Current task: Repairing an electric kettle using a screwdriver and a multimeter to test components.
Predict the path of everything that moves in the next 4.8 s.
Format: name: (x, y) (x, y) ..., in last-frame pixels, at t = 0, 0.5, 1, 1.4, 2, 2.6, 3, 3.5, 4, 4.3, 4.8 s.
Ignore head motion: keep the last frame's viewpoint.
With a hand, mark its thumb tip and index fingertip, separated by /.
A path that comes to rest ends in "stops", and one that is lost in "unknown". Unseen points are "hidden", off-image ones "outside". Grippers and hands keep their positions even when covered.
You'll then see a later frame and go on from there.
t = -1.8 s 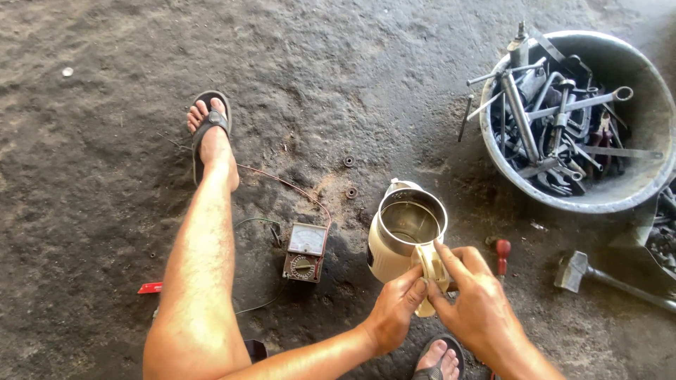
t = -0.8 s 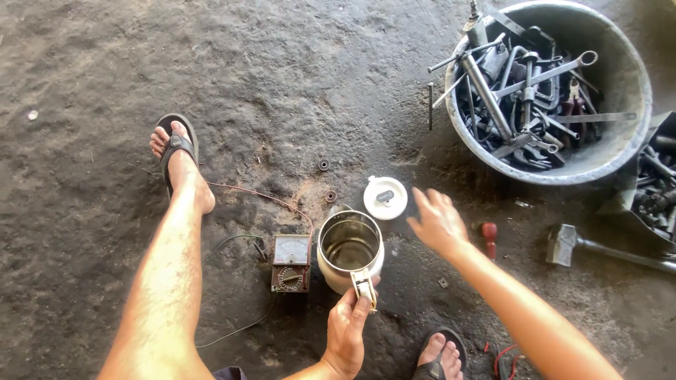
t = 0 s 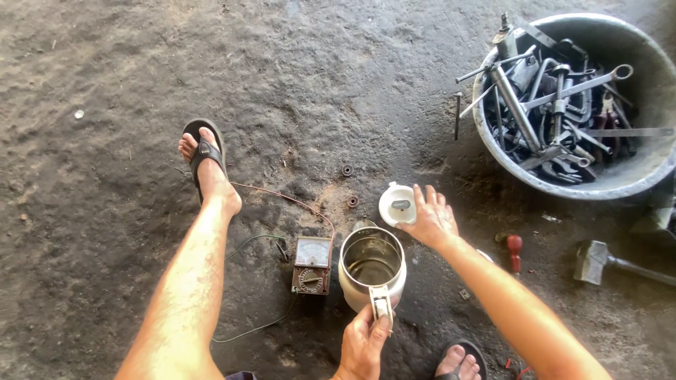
cream electric kettle: (372, 270) (383, 271) (407, 273) (436, 291) (461, 341) (461, 346) (472, 367) (465, 350) (472, 357) (469, 356) (464, 352)
round cream kettle lid: (398, 205) (397, 195) (539, 242) (583, 315) outside outside outside outside outside stops
left hand: (389, 318)/(395, 301) (396, 320)/(401, 304) (384, 299)/(408, 317) (383, 290)/(411, 325) (417, 311)/(416, 352) (430, 317)/(421, 354) (428, 310)/(432, 345) (429, 322)/(415, 351) (430, 320)/(423, 354) (432, 319)/(422, 353) (439, 326)/(435, 352)
right hand: (399, 226)/(417, 183) (389, 218)/(410, 176) (557, 218)/(508, 199) (526, 324)/(513, 225) outside/(475, 310) outside/(479, 322) outside/(473, 321) outside/(477, 332) outside/(479, 338) outside/(479, 337) outside/(483, 343)

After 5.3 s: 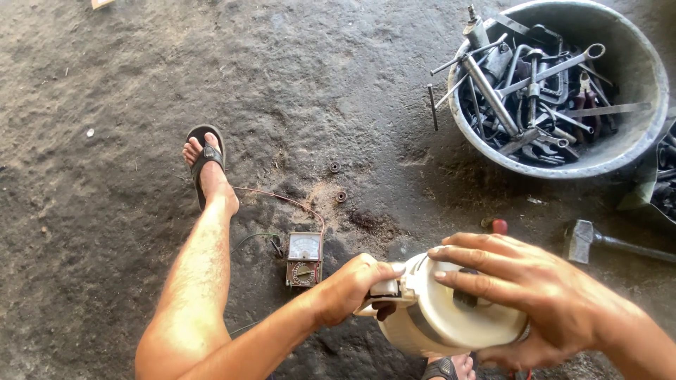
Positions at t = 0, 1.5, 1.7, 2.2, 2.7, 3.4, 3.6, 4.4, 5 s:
cream electric kettle: (431, 312) (435, 317) (438, 319) (443, 323) (443, 326) (441, 313) (439, 312) (434, 307) (427, 302)
round cream kettle lid: (471, 300) (476, 269) (468, 262) (458, 259) (459, 255) (475, 254) (471, 257) (461, 257) (457, 268)
left hand: (399, 269)/(400, 303) (386, 250)/(401, 279) (394, 258)/(401, 285) (399, 271)/(401, 293) (401, 269)/(403, 291) (393, 245)/(407, 281) (393, 245)/(408, 278) (402, 263)/(405, 284) (405, 271)/(403, 292)
right hand: (491, 351)/(439, 268) (489, 287)/(471, 248) (485, 284)/(460, 247) (480, 278)/(444, 243) (494, 317)/(447, 226) (503, 311)/(470, 231) (501, 314)/(468, 234) (485, 314)/(454, 238) (485, 324)/(459, 234)

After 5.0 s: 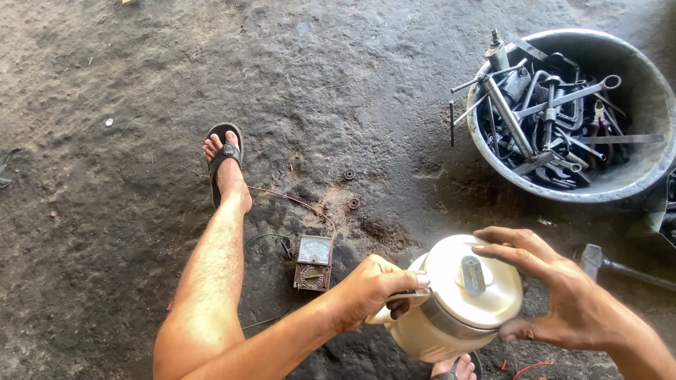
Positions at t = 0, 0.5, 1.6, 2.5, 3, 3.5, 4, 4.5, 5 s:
cream electric kettle: (441, 312) (432, 281) (427, 263) (437, 271) (451, 254) (453, 253) (453, 253) (450, 255) (447, 251)
round cream kettle lid: (473, 281) (468, 285) (449, 259) (446, 272) (458, 243) (461, 238) (460, 239) (464, 241) (457, 236)
cream plastic handle cover: hidden hidden hidden (488, 269) (482, 317) (459, 312) (462, 302) (467, 299) (486, 343)
left hand: (422, 279)/(418, 300) (415, 275)/(418, 290) (414, 283)/(416, 295) (422, 291)/(428, 307) (432, 262)/(463, 288) (442, 264)/(472, 286) (445, 267)/(470, 289) (451, 270)/(475, 291) (443, 264)/(475, 282)
right hand: (499, 339)/(478, 248) (483, 332)/(459, 261) (472, 292)/(436, 248) (486, 285)/(500, 285) (469, 333)/(487, 324) (437, 328)/(461, 318) (444, 323)/(481, 289) (445, 319)/(485, 286) (487, 337)/(495, 297)

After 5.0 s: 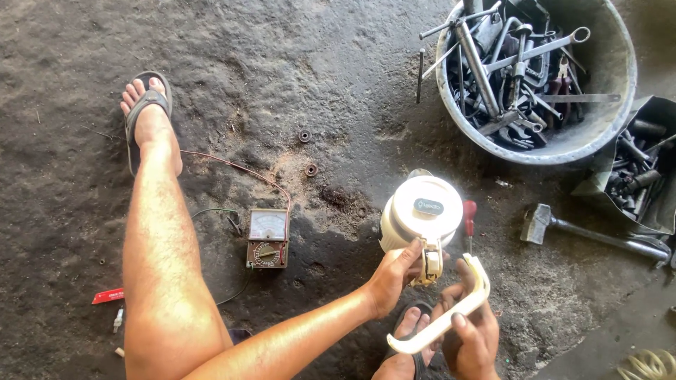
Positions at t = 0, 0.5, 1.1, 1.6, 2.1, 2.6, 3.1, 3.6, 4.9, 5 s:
cream electric kettle: (417, 224) (418, 226) (419, 229) (420, 233) (420, 236) (418, 237) (419, 222) (398, 228) (399, 234) (400, 226)
round cream kettle lid: (428, 207) (427, 209) (431, 215) (433, 221) (432, 227) (431, 228) (429, 205) (405, 192) (401, 163) (402, 153)
cream plastic handle cover: (454, 313) (450, 295) (435, 276) (433, 277) (429, 276) (426, 274) (424, 260) (416, 248) (415, 205) (413, 200)
left hand: (414, 239)/(443, 252) (413, 239)/(442, 253) (418, 247)/(445, 262) (429, 263)/(442, 274) (426, 266)/(436, 278) (423, 266)/(434, 276) (424, 244)/(437, 260) (432, 253)/(433, 241) (421, 262)/(407, 231) (419, 257)/(407, 234)
right hand: (457, 312)/(462, 266) (432, 306)/(468, 264) (418, 296)/(461, 257) (416, 297)/(454, 259) (437, 283)/(445, 268) (438, 273)/(434, 274) (423, 282)/(440, 263) (412, 279)/(411, 269) (420, 207)/(408, 211) (417, 207)/(407, 211)

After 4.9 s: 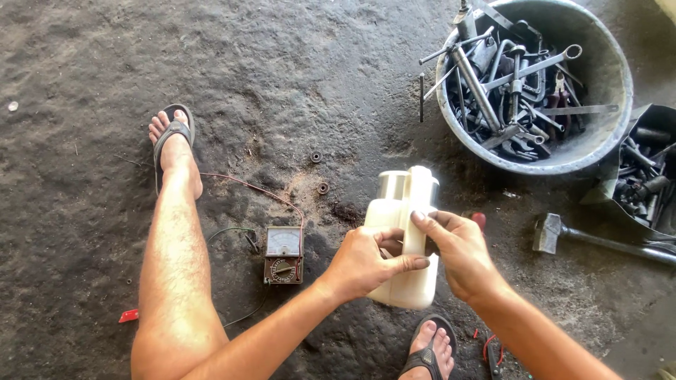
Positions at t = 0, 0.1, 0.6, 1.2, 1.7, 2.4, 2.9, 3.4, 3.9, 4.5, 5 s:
cream electric kettle: (402, 241) (402, 234) (420, 243) (439, 255) (427, 270) (413, 266) (423, 267) (416, 279) (412, 282) (403, 243) (399, 236)
round cream kettle lid: (401, 174) (402, 165) (452, 179) (478, 182) (453, 197) (439, 188) (442, 186) (431, 199) (436, 203) (390, 173) (393, 169)
cream plastic handle cover: (416, 213) (414, 209) (415, 211) (396, 197) (374, 223) (367, 216) (402, 213) (397, 212) (398, 210) (404, 214) (405, 213)
red-handled screwdriver: (478, 223) (478, 223) (478, 223) (478, 223) (478, 223) (478, 223) (478, 223) (478, 223) (478, 223) (478, 223) (471, 240)
left hand: (423, 265)/(410, 239) (421, 261)/(409, 242) (407, 256)/(408, 244) (375, 218)/(392, 227) (360, 207)/(378, 245) (339, 196)/(380, 225) (412, 279)/(404, 194) (393, 230)/(389, 184) (399, 239)/(400, 188) (407, 279)/(412, 221) (403, 275)/(415, 219)
right hand: (421, 215)/(411, 220) (418, 216)/(409, 221) (410, 204)/(406, 222) (499, 222)/(503, 205) (470, 265)/(461, 229) (458, 235)/(427, 239) (464, 234)/(418, 236) (454, 243)/(410, 246) (455, 248)/(409, 253) (430, 240)/(417, 242) (465, 248)/(479, 243)

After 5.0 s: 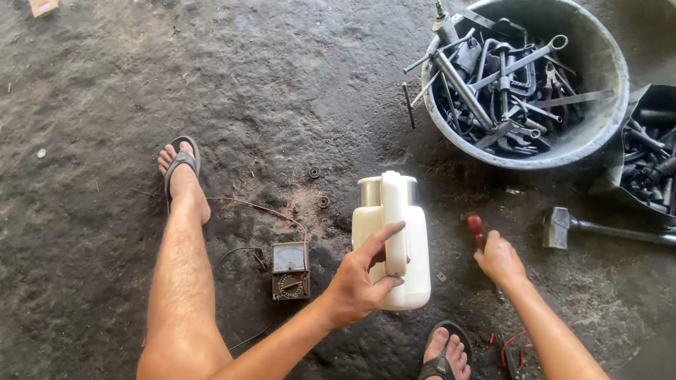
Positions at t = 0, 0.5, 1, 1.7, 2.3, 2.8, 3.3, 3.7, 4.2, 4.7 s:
cream electric kettle: (391, 245) (386, 240) (379, 253) (374, 251) (379, 252) (382, 251) (380, 251) (377, 251) (381, 253) (393, 265)
round cream kettle lid: (377, 179) (361, 172) (353, 184) (350, 184) (353, 187) (356, 186) (355, 187) (355, 187) (360, 192) (385, 191)
red-handled screwdriver: (480, 241) (548, 248) (463, 278) (420, 304) (441, 284) (441, 270) (423, 272) (420, 266) (420, 264) (422, 218)
left hand: (399, 284)/(404, 227) (401, 277)/(393, 214) (402, 286)/(398, 225) (400, 283)/(397, 226) (399, 279)/(391, 219) (399, 278)/(392, 218) (396, 276)/(388, 217) (397, 277)/(389, 218) (400, 282)/(392, 222) (397, 275)/(398, 232)
right hand: (477, 249)/(492, 242) (518, 248)/(526, 221) (451, 279)/(458, 249) (416, 299)/(427, 280) (431, 289)/(435, 271) (416, 278)/(416, 262) (405, 281)/(403, 261) (408, 278)/(399, 246) (409, 276)/(398, 246) (404, 245)/(395, 225)

